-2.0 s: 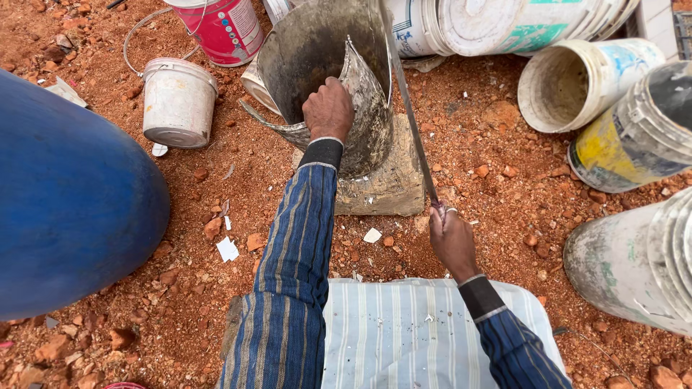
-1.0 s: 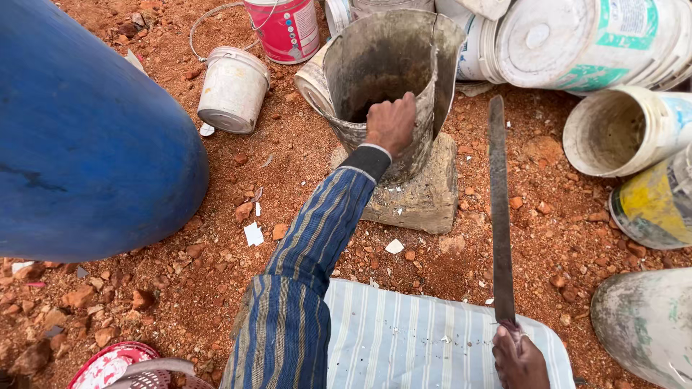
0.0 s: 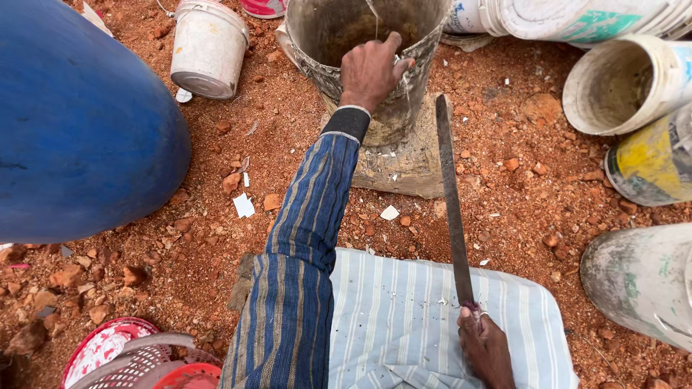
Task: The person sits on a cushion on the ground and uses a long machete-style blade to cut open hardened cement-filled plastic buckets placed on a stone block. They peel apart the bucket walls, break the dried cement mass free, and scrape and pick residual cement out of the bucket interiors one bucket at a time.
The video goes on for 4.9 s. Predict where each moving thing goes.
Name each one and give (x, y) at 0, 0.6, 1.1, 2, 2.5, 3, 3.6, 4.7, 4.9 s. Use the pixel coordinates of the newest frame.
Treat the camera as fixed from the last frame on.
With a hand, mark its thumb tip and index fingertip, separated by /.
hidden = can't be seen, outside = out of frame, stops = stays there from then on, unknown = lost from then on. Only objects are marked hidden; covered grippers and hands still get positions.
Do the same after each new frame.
long machete: (454, 211) (441, 174) (465, 144) (444, 122) (418, 152) (612, 214) (447, 184) (498, 114) (647, 225)
cement-crusted grey bucket: (365, 65) (356, 66) (351, 67) (354, 72) (354, 78) (349, 83) (340, 73) (342, 121) (340, 118)
left hand: (408, 62)/(391, 45) (404, 52)/(402, 44) (383, 67)/(361, 68) (386, 80)/(368, 102) (383, 74)/(362, 93) (367, 88)/(349, 104) (386, 60)/(366, 59) (354, 152)/(342, 102) (355, 154)/(340, 105)
right hand: (465, 310)/(460, 330) (458, 274)/(464, 293) (463, 251)/(459, 269) (458, 216)/(458, 227) (439, 226)/(444, 235) (518, 220)/(504, 209) (474, 269)/(483, 278) (490, 240)/(484, 244) (552, 226)/(532, 217)

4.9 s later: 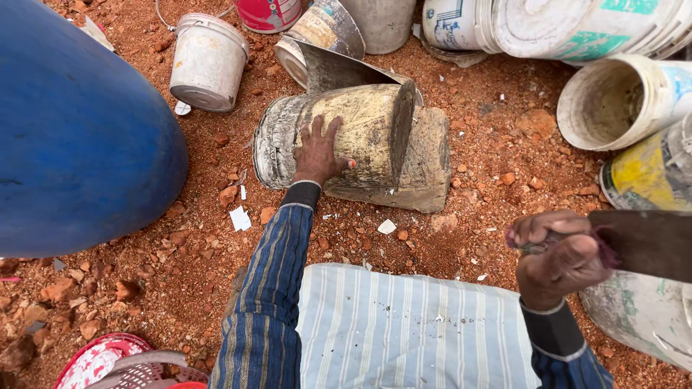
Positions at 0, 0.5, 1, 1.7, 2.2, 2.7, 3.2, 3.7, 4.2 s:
long machete: (643, 243) (435, 117) (455, 177) (490, 86) (432, 153) (434, 184) (448, 204) (455, 223) (473, 196)
cement-crusted grey bucket: (337, 132) (337, 133) (338, 117) (341, 130) (336, 137) (333, 141) (334, 133) (330, 129) (331, 53)
left hand: (352, 167)/(338, 119) (355, 167)/(340, 124) (342, 171)/(330, 130) (364, 164)/(336, 124) (340, 167)/(310, 136) (343, 167)/(313, 140) (301, 165)/(279, 142) (266, 143)/(251, 146) outside
right hand: (549, 243)/(529, 233) (473, 231)/(478, 223) (492, 240)/(499, 251) (500, 187)/(504, 186) (480, 219)/(492, 232) (483, 226)/(491, 239) (474, 276)/(480, 297) (447, 311)/(446, 324) (456, 306)/(447, 318)

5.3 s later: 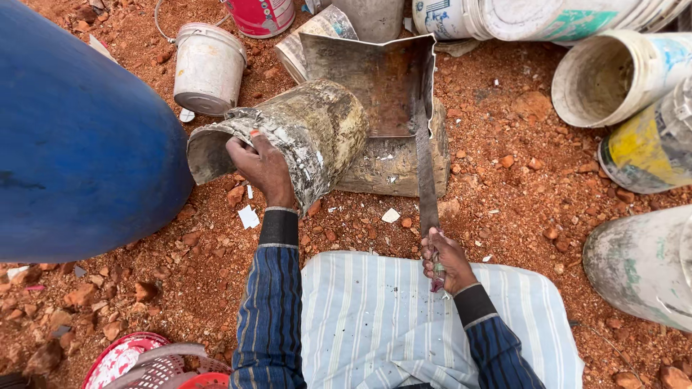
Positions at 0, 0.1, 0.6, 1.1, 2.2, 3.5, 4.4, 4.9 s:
long machete: (426, 168) (436, 181) (522, 259) (521, 258) (390, 147) (423, 97) (565, 137) (417, 135)
cement-crusted grey bucket: (297, 140) (276, 148) (201, 196) (199, 181) stops
cement-crusted bucket half: (378, 86) (384, 93) (421, 137) (450, 193) (383, 137) (365, 109) (367, 101) (370, 111)
left hand: (254, 136)/(248, 140) (225, 163)/(221, 170) (222, 149)/(177, 118) (415, 173)/(426, 147) (351, 183)/(346, 187) (330, 147)/(325, 145) (332, 141)/(325, 138) (335, 150)/(326, 144)
right hand: (435, 232)/(429, 247) (452, 245)/(450, 261) (577, 323)/(599, 333) (576, 328)/(597, 336) (418, 221)/(426, 231) (445, 209)/(443, 213) (485, 175)/(470, 166) (435, 218)/(440, 230)

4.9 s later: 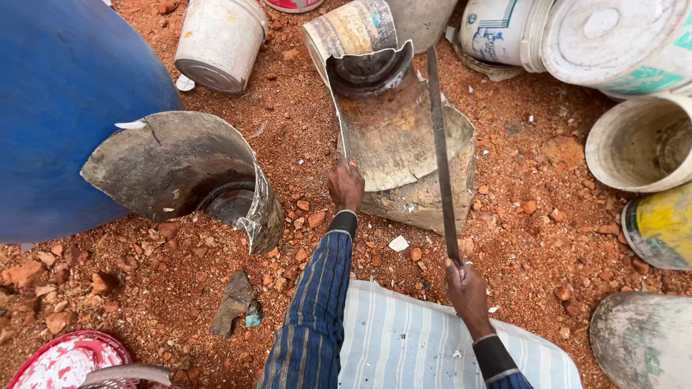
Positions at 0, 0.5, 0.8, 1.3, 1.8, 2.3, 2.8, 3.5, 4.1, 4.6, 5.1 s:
long machete: (443, 162) (402, 178) (468, 145) (503, 194) (586, 206) (610, 225) (531, 246) (424, 118) (431, 195) (466, 214) (474, 179)
cement-crusted grey bucket: (189, 175) (189, 175) (189, 175) (189, 175) (189, 175) (189, 175) (189, 175) (189, 175) (189, 175) (306, 102) (434, 122)
cement-crusted bucket half: (395, 124) (400, 133) (395, 140) (367, 184) (369, 199) (434, 214) (402, 201) outside hidden hidden hidden
left hand: (349, 160)/(340, 151) (349, 169)/(341, 162) (344, 176)/(342, 172) (335, 237)/(324, 223) (298, 258)/(295, 246) (378, 248)/(385, 244) (397, 248)/(380, 233) outside (278, 152)/(225, 136) (305, 122)/(317, 95) (411, 117)/(415, 103)
right hand: (447, 257)/(448, 269) (434, 235)/(438, 247) (454, 259)/(452, 272) (443, 230)/(440, 238) (503, 222)/(520, 215) (469, 261)/(482, 250) (422, 259)/(435, 253) (356, 247)/(355, 256) (416, 313)/(416, 319) (447, 332)/(440, 336) (479, 287)/(475, 289)

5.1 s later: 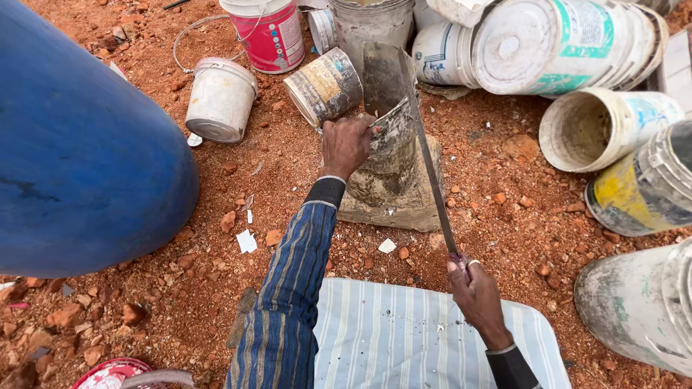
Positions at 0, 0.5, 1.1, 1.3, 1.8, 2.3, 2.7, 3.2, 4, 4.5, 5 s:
long machete: (431, 173) (536, 89) (418, 178) (425, 176) (424, 180) (443, 198) (425, 204) (424, 193) (441, 169) (453, 152) (488, 188)
cement-crusted grey bucket: (384, 130) (388, 127) (378, 128) (376, 126) (386, 126) (373, 131) (390, 128) (404, 190) (395, 192) (364, 199) (429, 220)
left hand: (372, 132)/(374, 121) (380, 144)/(369, 122) (364, 123)/(350, 140) (364, 119)/(351, 138) (369, 116)/(354, 131) (355, 119)/(343, 136) (379, 139)/(366, 133) (375, 241)/(364, 235) (371, 249)/(374, 229) (355, 265)/(370, 251) (429, 293)/(438, 257)
right hand: (450, 262)/(452, 268) (539, 205)/(532, 209) (439, 247)/(445, 262) (449, 248)/(456, 255) (457, 239)/(467, 251) (468, 236)/(478, 252) (443, 254)/(447, 274) (433, 269)/(438, 286) (411, 232)/(416, 242) (449, 238)/(446, 251) (451, 271)/(466, 279)

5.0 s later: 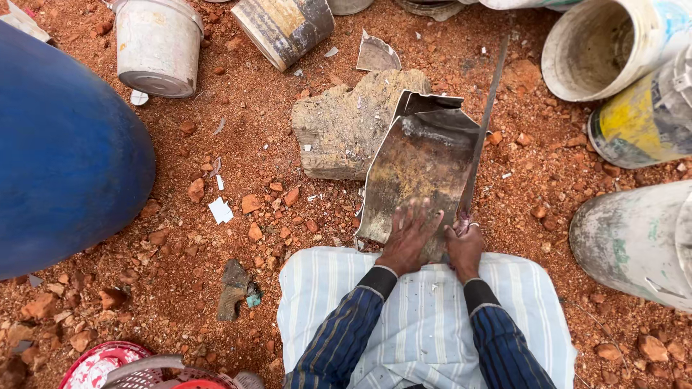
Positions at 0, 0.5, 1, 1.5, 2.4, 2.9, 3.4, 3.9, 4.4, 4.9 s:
long machete: (483, 130) (494, 167) (464, 112) (302, 25) outside (675, 264) (434, 182) (439, 141) (428, 122) (499, 84)
cement-crusted grey bucket: (419, 173) (434, 178) (333, 100) outside hidden hidden hidden hidden hidden hidden
large white bucket with green marks: hidden hidden hidden hidden outside (574, 97) (338, 39) (356, 50) (348, 48) (342, 48)
left hand: (421, 247)/(430, 209) (402, 201)/(398, 173) (302, 179)/(289, 163) outside (608, 231)/(635, 232) (571, 77)/(587, 36) (366, 46)/outside (379, 44)/(374, 4) (380, 38)/(365, 20) (378, 28)/(358, 15)
right hand: (444, 222)/(459, 228) (441, 211)/(448, 204) (425, 179)/(428, 175) (357, 225)/(352, 218) outside outside (464, 289)/(460, 292) (465, 226)/(465, 244) (446, 204)/(452, 219) (459, 207)/(456, 210)

